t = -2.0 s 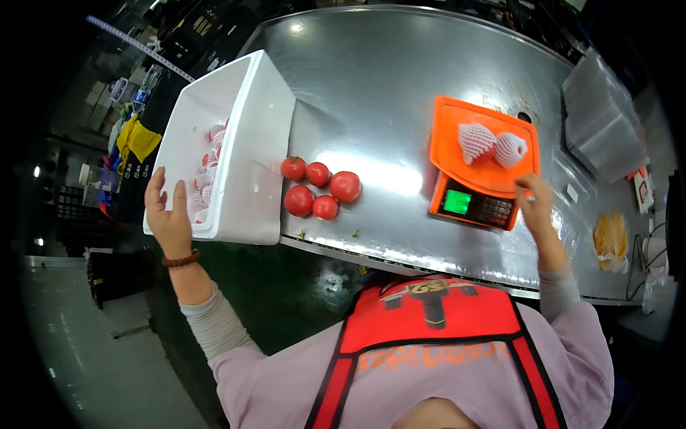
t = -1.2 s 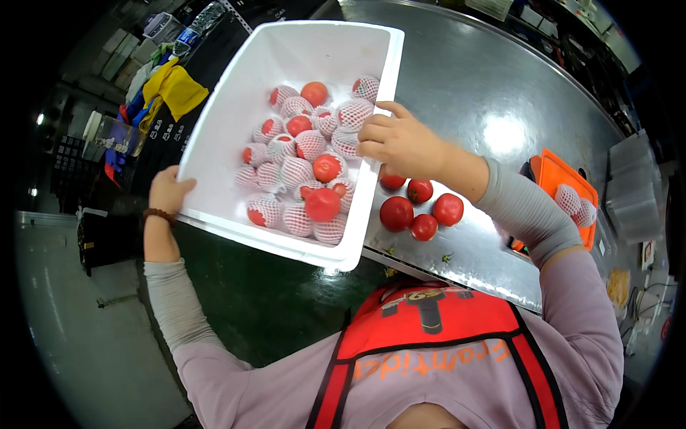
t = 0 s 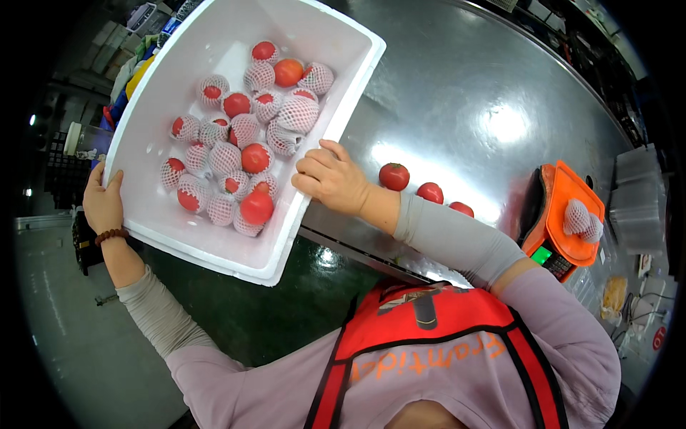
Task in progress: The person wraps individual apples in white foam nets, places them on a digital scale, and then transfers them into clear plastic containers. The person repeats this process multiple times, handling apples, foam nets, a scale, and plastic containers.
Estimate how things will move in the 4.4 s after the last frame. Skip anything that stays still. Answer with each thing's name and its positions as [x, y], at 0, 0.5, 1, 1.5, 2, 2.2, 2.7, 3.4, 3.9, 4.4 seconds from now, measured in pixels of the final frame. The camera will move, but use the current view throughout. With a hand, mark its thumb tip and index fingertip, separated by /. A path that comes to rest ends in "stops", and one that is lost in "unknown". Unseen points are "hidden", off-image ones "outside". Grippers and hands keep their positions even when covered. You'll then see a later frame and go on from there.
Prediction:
white foam box: [242, 137] [238, 121] stops
tomato in white foam net: [299, 112] [299, 112] [300, 105] [371, 107] [429, 201] [425, 209] [454, 190] [499, 204] [546, 204] [561, 185]
left hand: [116, 171]/[105, 160] [205, 147]/[197, 125] [304, 124]/[301, 91] [376, 133]/[354, 74] [420, 208]/[428, 179] [397, 203]/[435, 178] [461, 201]/[448, 175] [507, 221]/[504, 181] [544, 230]/[566, 190] [283, 61]/[273, 45]
right hand: [309, 184]/[297, 178] [328, 187]/[296, 175] [398, 218]/[388, 205] [448, 177]/[429, 163] [462, 172]/[459, 169] [485, 171]/[475, 173] [475, 229]/[489, 207] [524, 201]/[502, 187] [549, 213]/[567, 190] [568, 188]/[572, 167]

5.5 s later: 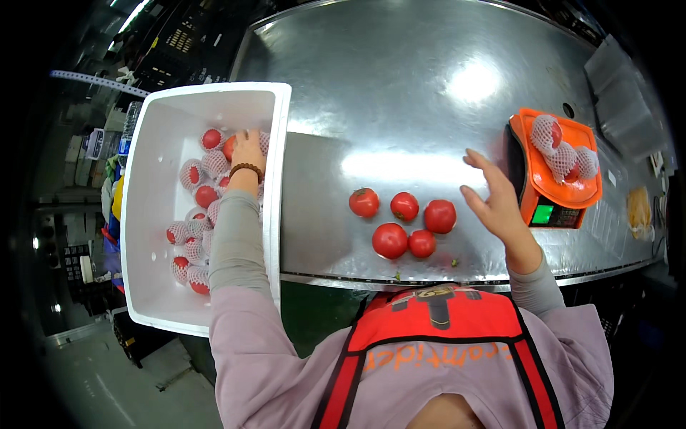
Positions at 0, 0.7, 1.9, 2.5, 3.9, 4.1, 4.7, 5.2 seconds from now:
tomato in white foam net: [260, 143] [323, 86] [387, 181] [423, 172] [571, 129] stops
tomato in white foam net: [212, 139] [212, 139] [212, 139] [212, 139] [212, 139] [213, 140] [302, 110] [445, 164]
left hand: [260, 144]/[255, 130] [312, 107]/[298, 71] [361, 179]/[404, 167] [426, 177]/[413, 148] [220, 150]/[200, 140] [222, 146]/[203, 130] [312, 137]/[276, 86] [403, 145]/[436, 133]
right hand: [468, 190]/[473, 154] [412, 160]/[416, 112] [456, 167]/[452, 169] [458, 195]/[460, 183] [577, 131]/[585, 120] [594, 152]/[600, 139] [404, 173]/[408, 125] [488, 132]/[477, 136]

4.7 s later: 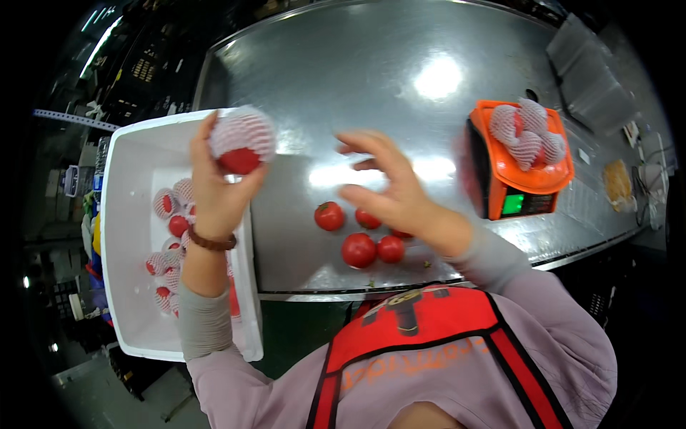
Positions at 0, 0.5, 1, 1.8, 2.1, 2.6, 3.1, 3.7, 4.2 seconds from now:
tomato in white foam net: [242, 140] [396, 174] [433, 187] [564, 149] stops
left hand: [261, 163]/[221, 117] [348, 159]/[383, 140] [416, 186]/[400, 155] [456, 193]/[450, 176] [297, 132]/[296, 115] [165, 193]/[162, 187] [215, 201]/[211, 183] [228, 204]/[223, 180] [218, 190]/[197, 173]
right hand: [351, 188]/[349, 138] [440, 131]/[429, 136] [435, 204]/[437, 198] [557, 151]/[571, 137] [611, 189]/[612, 179] [562, 182]/[555, 175] [415, 195]/[409, 191] [391, 199]/[385, 195] [389, 227]/[382, 222]

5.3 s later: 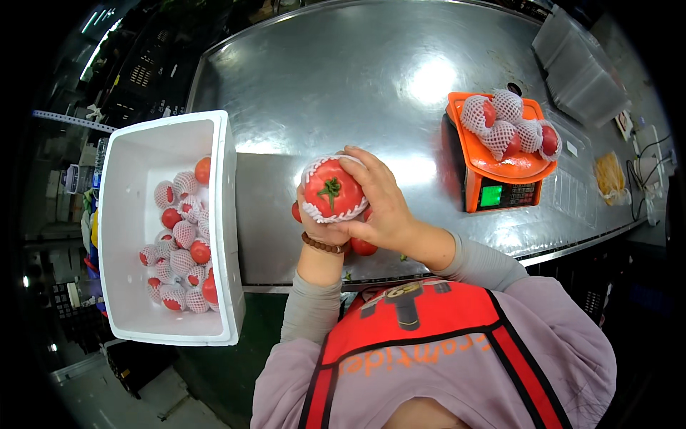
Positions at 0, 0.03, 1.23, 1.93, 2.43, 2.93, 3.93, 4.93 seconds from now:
tomato in white foam net: [502, 139] [502, 139] [502, 139] [502, 139] [498, 140] [550, 201] [534, 184] [520, 194]
tomato in white foam net: [333, 189] [334, 189] [441, 196] [462, 208] [472, 153] [490, 153] [503, 154] [524, 150]
left hand: [295, 181]/[330, 157] [299, 180]/[332, 157] [415, 208]/[409, 169] [456, 218]/[442, 176] [473, 158]/[441, 134] [480, 164]/[457, 137] [497, 167]/[490, 132] [523, 220]/[507, 169]
right hand: [336, 224]/[343, 162] [337, 224]/[345, 162] [476, 180]/[442, 165] [489, 205]/[484, 193] [488, 152]/[499, 123] [542, 219]/[564, 191] [527, 204]/[547, 170] [536, 197]/[528, 179]

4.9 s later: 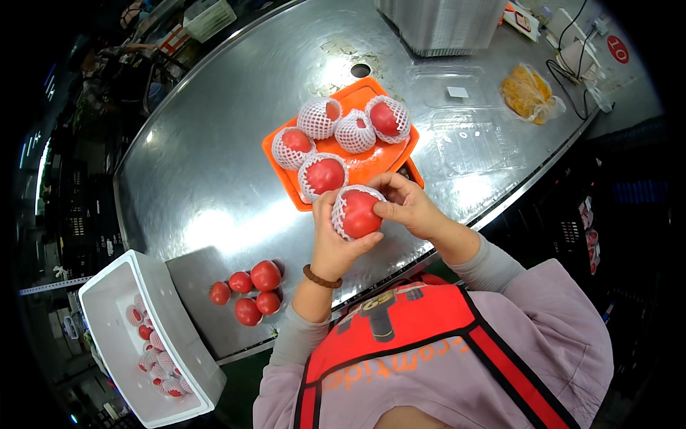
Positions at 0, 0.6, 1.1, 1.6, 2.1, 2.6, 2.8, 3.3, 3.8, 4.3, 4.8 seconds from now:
tomato in white foam net: [359, 212] [382, 179] [376, 170] [370, 165] [370, 165] [370, 165] [370, 165] [376, 161] [358, 146] [352, 147] [352, 147]
tomato in white foam net: [356, 131] [356, 131] [350, 135] [424, 78] [383, 263] [345, 272] [342, 270] [354, 262] stops
left hand: [378, 236]/[339, 189] [389, 193]/[378, 159] [381, 188]/[370, 152] [374, 175]/[346, 135] [214, 248]/[203, 238] [243, 237]/[233, 227] [290, 210]/[272, 193] [372, 181]/[376, 144] [360, 158]/[350, 122] [322, 133]/[332, 98] [325, 135]/[327, 95]
right hand: [376, 207]/[367, 187] [399, 173]/[402, 165] [369, 141]/[335, 131] [422, 114]/[423, 53] [394, 277]/[374, 248] [356, 285]/[333, 264] [355, 284]/[333, 261] [365, 277]/[347, 252] stops

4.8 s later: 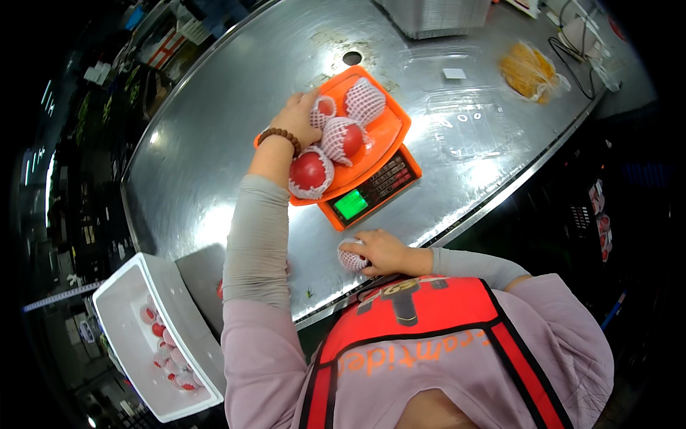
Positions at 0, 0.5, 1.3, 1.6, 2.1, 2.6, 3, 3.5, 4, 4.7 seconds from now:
tomato in white foam net: [353, 254] [346, 254] [304, 225] [313, 227] [395, 212] [395, 213] [386, 216] stops
tomato in white foam net: hidden hidden [145, 313] [145, 313] [152, 306] [122, 304] [172, 260] [266, 234] [245, 237] [283, 233]
left hand: [316, 128]/[316, 87] [138, 317]/[124, 303] [129, 332]/[124, 326] [131, 316]/[127, 311] [154, 308]/[141, 300] [119, 310]/[119, 296] [185, 271]/[150, 251] [269, 253]/[243, 220] [222, 242]/[242, 217] [275, 230]/[274, 205]
right hand: [365, 270]/[344, 247] [359, 266]/[337, 246] [316, 232]/[297, 210] [327, 233]/[309, 209] [400, 220]/[402, 191] [399, 214]/[404, 181] [223, 253]/[218, 232] [275, 247]/[274, 205] [311, 200]/[304, 202] [304, 253]/[298, 233]

